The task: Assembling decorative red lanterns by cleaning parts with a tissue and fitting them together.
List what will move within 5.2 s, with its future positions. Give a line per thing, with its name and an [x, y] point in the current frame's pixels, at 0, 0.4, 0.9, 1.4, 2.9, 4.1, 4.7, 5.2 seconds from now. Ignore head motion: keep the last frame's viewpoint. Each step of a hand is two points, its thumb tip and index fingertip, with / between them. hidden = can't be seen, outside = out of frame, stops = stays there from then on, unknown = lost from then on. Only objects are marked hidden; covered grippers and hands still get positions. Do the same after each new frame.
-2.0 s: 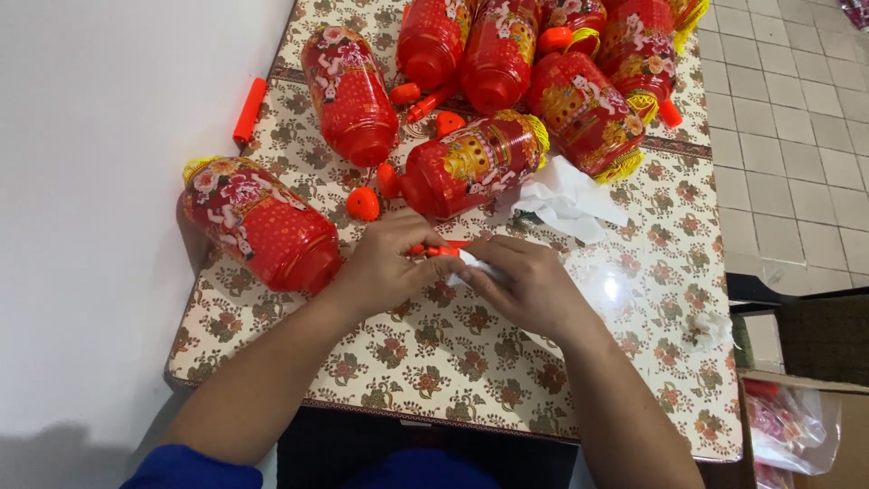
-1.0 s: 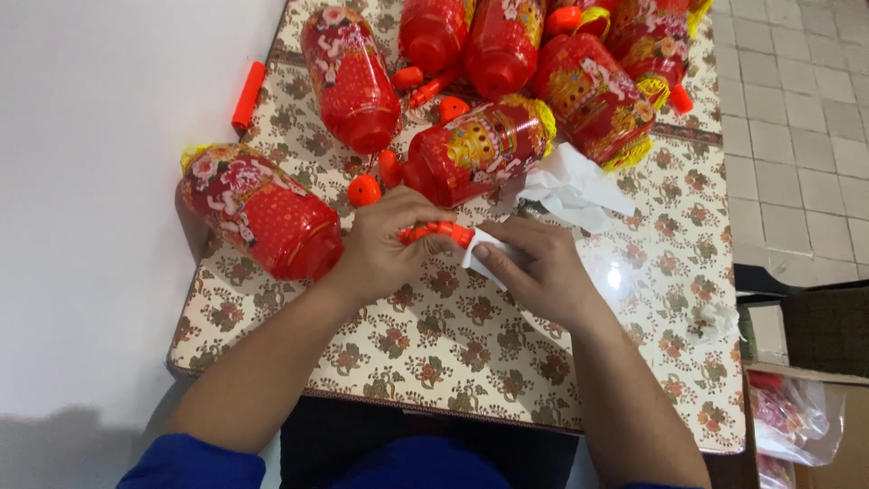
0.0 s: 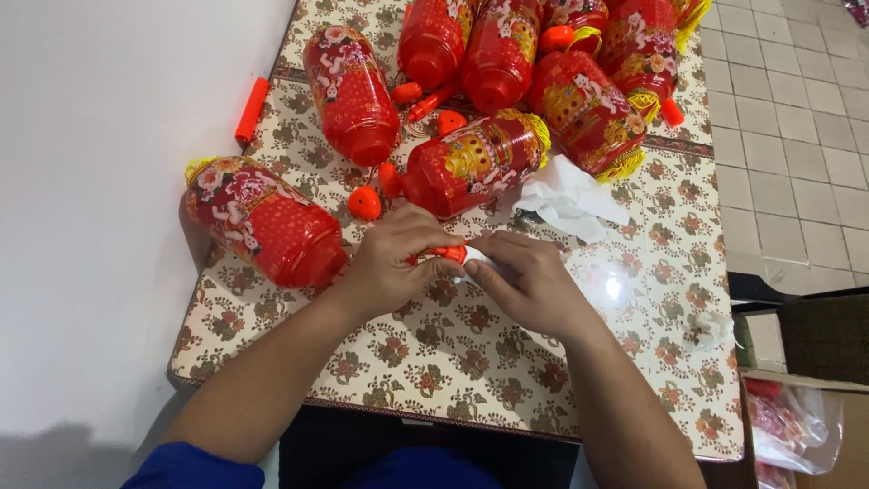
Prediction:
left hand: [463, 266]/[460, 242] [463, 266]/[460, 245] [462, 268]/[461, 248] [450, 257]/[450, 235] [456, 253]/[442, 250] [451, 258]/[452, 242] [451, 262]/[454, 251] [456, 265]/[458, 252]

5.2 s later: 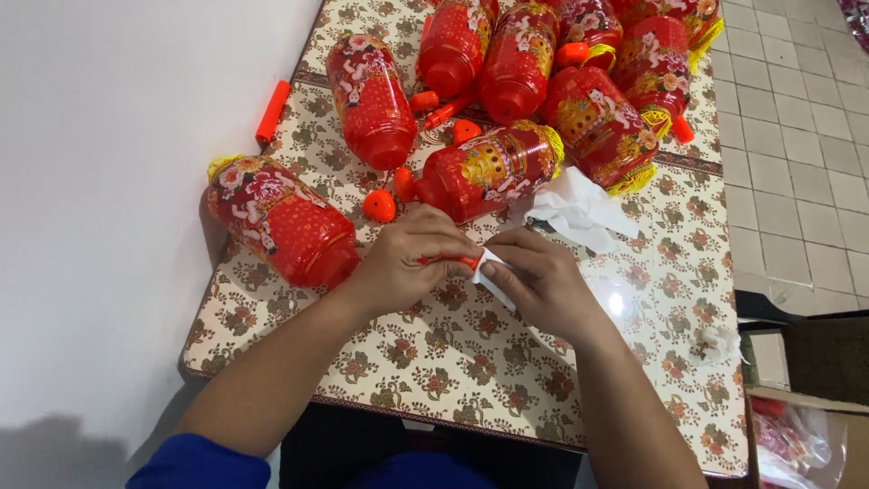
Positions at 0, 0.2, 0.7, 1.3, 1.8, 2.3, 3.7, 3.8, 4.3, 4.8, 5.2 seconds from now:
orange-red plastic lantern handle: [475, 262] [478, 263] [472, 256] [472, 249] [474, 251] [476, 254] [471, 243] [474, 239] [479, 249] [486, 254] [486, 259]
small white tissue: [490, 273] [497, 276] [479, 276] [476, 274] [479, 281] [488, 284] [504, 274] [512, 278] [509, 290] stops
left hand: [472, 268]/[474, 256] [473, 270]/[476, 258] [475, 264]/[476, 252] [470, 253]/[469, 235] [472, 254]/[468, 233] [467, 243]/[459, 237] [457, 235]/[457, 225] [451, 232]/[452, 221] [462, 244]/[468, 229] [468, 255]/[476, 243] [474, 264]/[476, 244]
right hand: [481, 262]/[473, 253] [488, 257]/[476, 257] [485, 252]/[474, 247] [484, 255]/[478, 244] [485, 254]/[473, 247] [487, 256]/[480, 247] [505, 253]/[499, 238] [518, 249]/[505, 236] [517, 260]/[497, 249] [509, 259]/[492, 246] [502, 260]/[487, 247]

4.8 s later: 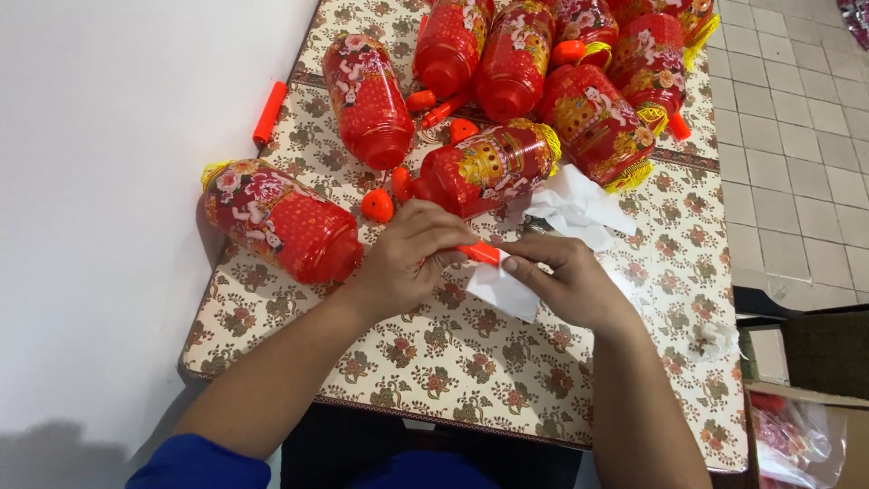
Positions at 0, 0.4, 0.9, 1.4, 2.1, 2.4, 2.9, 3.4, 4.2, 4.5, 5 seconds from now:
small white tissue: [502, 289] [500, 287] [492, 289] [491, 286] [491, 269] [489, 264] [492, 260] [484, 265] stops
left hand: [465, 253]/[473, 242] [472, 263]/[473, 243] [475, 272]/[478, 256] [478, 269]/[481, 251] [470, 256]/[472, 241] stops
right hand: [506, 257]/[489, 244] [499, 259]/[484, 246] [487, 262]/[474, 249] [489, 261]/[478, 248] [487, 264]/[483, 246] [485, 266]/[485, 247] [489, 261]/[485, 248] [489, 252]/[484, 245] stops

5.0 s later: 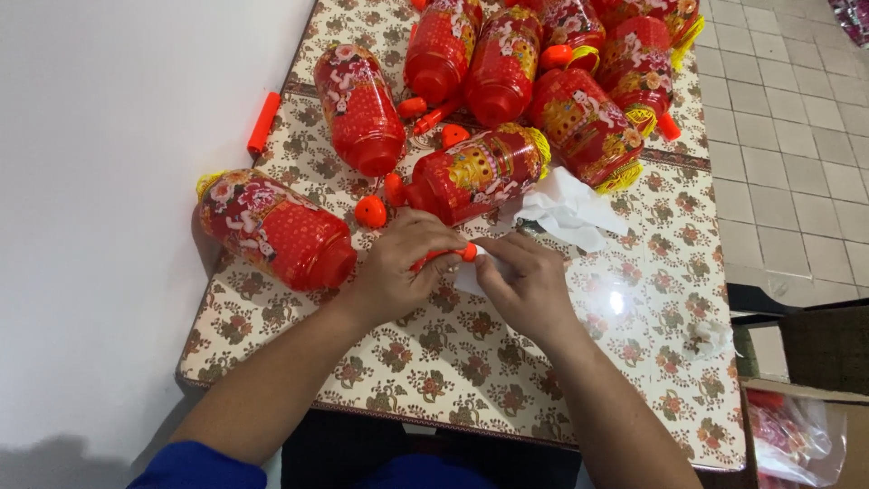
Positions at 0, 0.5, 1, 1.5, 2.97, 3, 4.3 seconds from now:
orange-red plastic lantern handle: [470, 253] [464, 244] [478, 252] [449, 229] [454, 249] stops
small white tissue: [471, 272] [477, 258] [466, 276] [471, 242] [473, 256] [473, 256] [465, 253]
left hand: [463, 259]/[464, 245] [455, 245]/[459, 233] [458, 252]/[462, 239] [442, 232]/[445, 218] [455, 253]/[454, 239] [455, 254]/[455, 240] [451, 250]/[446, 241]
right hand: [479, 257]/[470, 247] [472, 254]/[474, 240] [472, 259]/[470, 241] [474, 260]/[464, 231] [470, 260]/[471, 248] stops

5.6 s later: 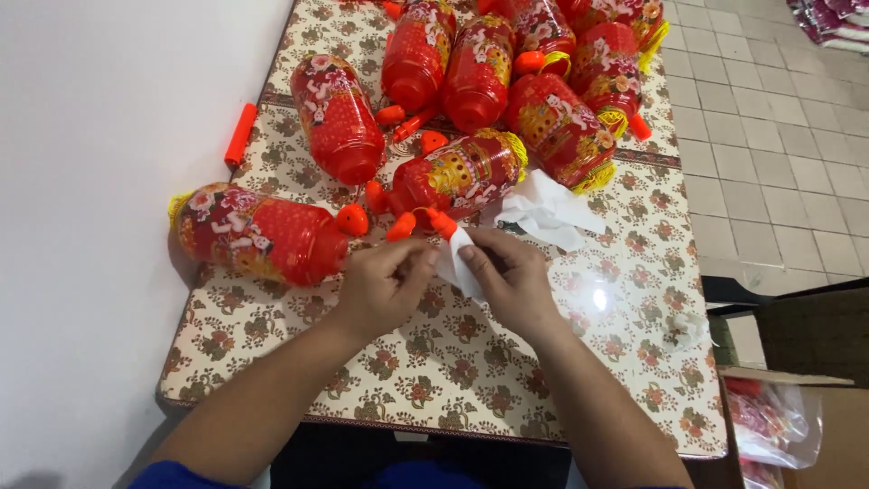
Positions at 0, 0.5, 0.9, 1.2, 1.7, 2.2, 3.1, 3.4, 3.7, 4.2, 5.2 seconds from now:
orange-red plastic lantern handle: [449, 231] [421, 241] [403, 244] [398, 244] [396, 248] [385, 253] [402, 265] [395, 264] [391, 262] [401, 267] [410, 275]
small white tissue: [460, 264] [439, 278] [433, 296] [427, 292] [414, 296] [412, 301] [390, 343] [387, 324] [397, 319] [392, 333] [422, 279]
left hand: [440, 257]/[438, 261] [407, 226]/[428, 225] [361, 216]/[395, 215] [359, 209]/[398, 217] [364, 207]/[395, 214] [360, 207]/[397, 210] [393, 222]/[424, 234] [380, 218]/[411, 229] [363, 222]/[398, 229] [385, 224]/[419, 234] [394, 229]/[439, 233]
right hand: [463, 249]/[456, 234] [445, 266]/[439, 248] [432, 283]/[428, 266] [420, 306]/[420, 263] [426, 306]/[423, 297] [421, 294]/[416, 286] [397, 333]/[385, 324] [396, 336]/[387, 324] [403, 330]/[398, 322] [403, 335]/[393, 336] [430, 283]/[419, 274]

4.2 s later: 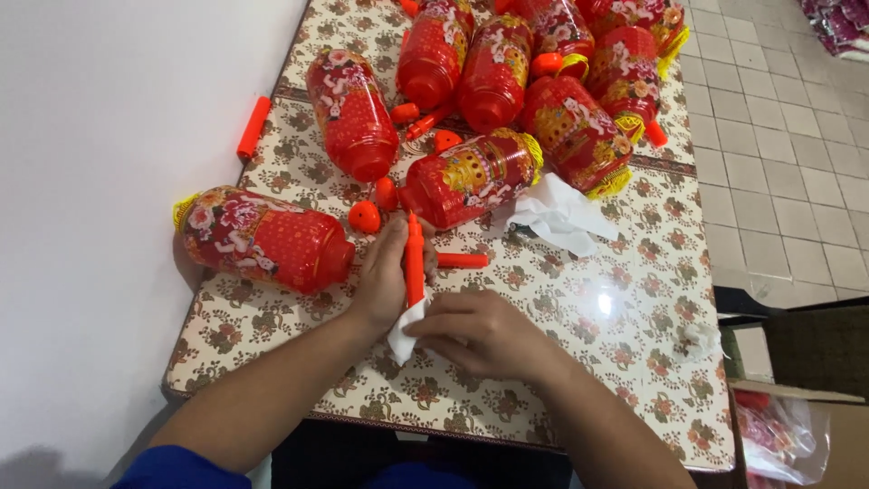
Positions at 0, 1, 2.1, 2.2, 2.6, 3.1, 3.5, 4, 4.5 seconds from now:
orange-red plastic lantern handle: [414, 266] [423, 275] [425, 283] [430, 286] [433, 292] [441, 295] [456, 277] [481, 271] [490, 270]
small white tissue: [405, 333] [435, 279] [444, 264] [445, 262] [443, 264] [451, 255] [462, 254] [465, 248] [452, 255]
left hand: [400, 223]/[432, 234] [410, 228]/[454, 233] [376, 241]/[452, 231] [384, 241]/[453, 227] [405, 245]/[472, 224] [419, 271]/[466, 227] [440, 272]/[462, 226] [452, 260]/[439, 215] [454, 261]/[456, 235]
right hand: [415, 336]/[405, 336] [443, 284]/[433, 274] [443, 276]/[439, 256] [442, 272]/[437, 259] [445, 274]/[437, 258] [458, 261]/[451, 251] [453, 273]/[463, 238] [464, 266]/[457, 236] [459, 276]/[480, 223]

